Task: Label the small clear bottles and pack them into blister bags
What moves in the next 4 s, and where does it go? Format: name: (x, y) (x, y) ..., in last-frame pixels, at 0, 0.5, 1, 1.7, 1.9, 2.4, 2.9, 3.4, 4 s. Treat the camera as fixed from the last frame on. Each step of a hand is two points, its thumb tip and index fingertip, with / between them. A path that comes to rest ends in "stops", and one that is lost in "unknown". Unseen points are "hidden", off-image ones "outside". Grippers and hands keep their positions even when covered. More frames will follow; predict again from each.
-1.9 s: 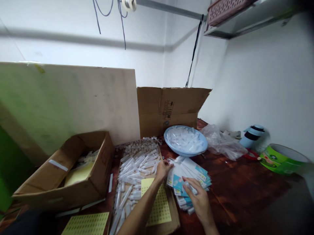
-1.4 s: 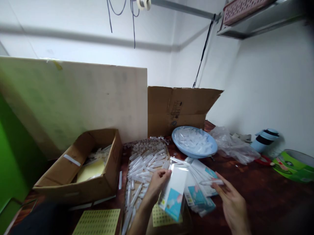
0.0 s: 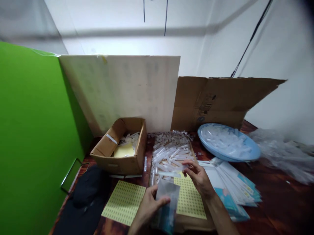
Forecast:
white and teal blister bag: (166, 204) (178, 210) (182, 183) (189, 217) (187, 220) (190, 220) (190, 217) (194, 213) (188, 207)
small clear bottle: (181, 168) (194, 181) hidden hidden hidden hidden hidden hidden hidden
left hand: (171, 199)/(171, 191) (178, 188)/(180, 199) (185, 194)/(186, 177) (182, 188)/(183, 188) (183, 188)/(186, 186) (182, 183)/(185, 186) (172, 167)/(173, 170) (117, 148)/(115, 152) (151, 173)/(152, 170)
right hand: (185, 168)/(182, 164) (193, 199)/(186, 201) (191, 185)/(184, 176) (186, 186)/(181, 187) (185, 189)/(178, 188) (186, 188)/(179, 184) (191, 186)/(184, 180) (196, 183)/(190, 178) (196, 178)/(192, 174)

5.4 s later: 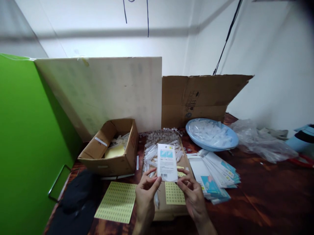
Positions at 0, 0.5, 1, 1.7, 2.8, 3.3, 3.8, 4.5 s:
white and teal blister bag: (167, 163) (165, 165) (168, 167) (173, 176) (166, 177) hidden hidden hidden
yellow sticker sheet: (176, 188) (176, 188) (176, 188) (176, 188) (176, 188) (176, 188) (176, 188) (161, 169)
left hand: (160, 178)/(159, 181) (158, 181)/(157, 185) (160, 183)/(157, 190) (159, 184)/(157, 190) (159, 180)/(162, 191) (151, 176)/(161, 182) (165, 183)/(165, 181) (158, 171)/(156, 173)
right hand: (179, 181)/(180, 184) (178, 181)/(178, 185) (179, 180)/(181, 188) (178, 187)/(173, 174) (179, 177)/(170, 176) (215, 184)/(200, 187) (174, 155)/(175, 151) unknown

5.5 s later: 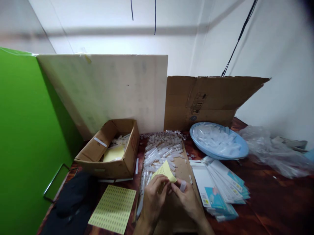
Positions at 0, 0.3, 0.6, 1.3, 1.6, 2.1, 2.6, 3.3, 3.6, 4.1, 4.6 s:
white and teal blister bag: (208, 189) (208, 189) (208, 189) (208, 189) (208, 189) (208, 189) (208, 189) (204, 181) (198, 193) (171, 210) (163, 211)
yellow sticker sheet: (163, 176) (163, 172) (164, 169) (169, 175) (167, 184) stops
small clear bottle: (183, 186) (182, 182) (181, 180) (186, 178) (179, 182) (177, 186) (183, 188) (232, 197) (234, 191) (191, 183) (176, 194)
left hand: (167, 184)/(170, 184) (167, 180)/(170, 181) (167, 178)/(169, 178) (170, 178)/(171, 182) (177, 182)/(176, 184) (175, 184)/(176, 187) (173, 177)/(175, 174) (198, 178)/(192, 174) (189, 174)/(189, 185) (166, 188)/(166, 195) (160, 188)/(159, 197)
right hand: (169, 183)/(165, 184) (168, 179)/(165, 181) (169, 177)/(165, 179) (182, 176)/(183, 174) (178, 182)/(174, 182) (174, 184)/(169, 182) (180, 186)/(181, 195) (234, 195)/(227, 193) (231, 191)/(229, 186) (199, 178)/(199, 178) (184, 183)/(183, 184)

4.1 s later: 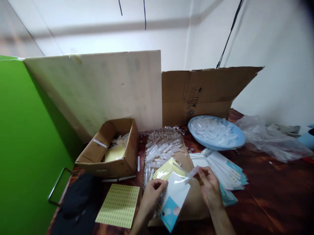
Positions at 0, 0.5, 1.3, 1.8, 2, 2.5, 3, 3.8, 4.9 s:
white and teal blister bag: (173, 201) (167, 203) (142, 195) (152, 196) (156, 199) (161, 171) (174, 204) (180, 202) (169, 181)
small clear bottle: (191, 174) (177, 186) hidden hidden hidden hidden hidden hidden hidden
small clear bottle: hidden hidden (147, 161) (159, 172) hidden hidden hidden hidden hidden
left hand: (168, 182)/(168, 188) (162, 182)/(162, 191) (135, 183)/(137, 190) (146, 182)/(147, 190) (151, 181)/(152, 191) (163, 185)/(167, 182) (170, 180)/(173, 174) (142, 153)/(143, 154) (161, 177)/(165, 176)
right hand: (199, 169)/(199, 170) (185, 175)/(184, 176) (150, 169)/(150, 168) (164, 169)/(163, 164) (166, 176)/(160, 182) (171, 173)/(168, 161) (175, 175)/(170, 171) (179, 172)/(173, 171) (180, 171)/(177, 163)

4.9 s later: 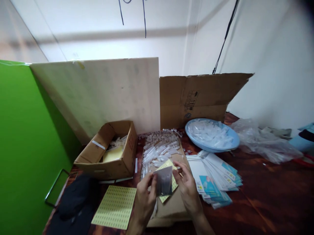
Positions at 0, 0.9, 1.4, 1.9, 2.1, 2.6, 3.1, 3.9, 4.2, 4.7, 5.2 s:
white and teal blister bag: (164, 181) (163, 164) (164, 166) (167, 170) (169, 173) (174, 177) (169, 177) (160, 182) (173, 184) hidden hidden
yellow sticker sheet: (168, 179) (168, 179) (168, 179) (168, 179) (168, 179) (168, 179) (168, 179) (168, 179) (168, 179) (168, 179) (162, 174)
left hand: (156, 177)/(160, 176) (156, 179)/(155, 183) (157, 183)/(154, 190) (157, 185)/(155, 192) (160, 187)/(156, 194) (162, 188)/(159, 192) (170, 189)/(162, 178) (158, 192)/(156, 199) (156, 185)/(164, 194) (154, 171)/(158, 177) (153, 176)/(153, 173)
right hand: (175, 170)/(173, 164) (174, 181)/(176, 185) unknown

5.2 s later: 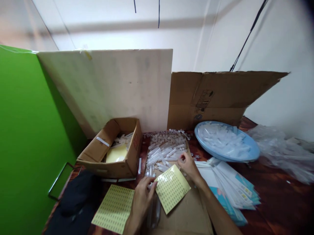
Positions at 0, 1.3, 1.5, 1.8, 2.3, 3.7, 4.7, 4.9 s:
yellow sticker sheet: (172, 188) (169, 179) (174, 183) (177, 185) (177, 182) (162, 182) stops
small clear bottle: (182, 158) (188, 190) (189, 194) (190, 195) (189, 193) (188, 194) (184, 195) (192, 201)
left hand: (158, 182)/(158, 178) (174, 187)/(178, 183) (176, 188)/(181, 188) (175, 189)/(180, 191) (175, 187)/(179, 188) (183, 193)/(184, 197) (179, 189)/(175, 181) (176, 173)/(175, 171)
right hand: (179, 160)/(180, 160) (175, 185)/(177, 193) (178, 188)/(177, 194) (177, 188)/(174, 188) (177, 186)/(173, 183) (184, 193)/(179, 192) (181, 195)/(175, 193) (189, 197)/(187, 205)

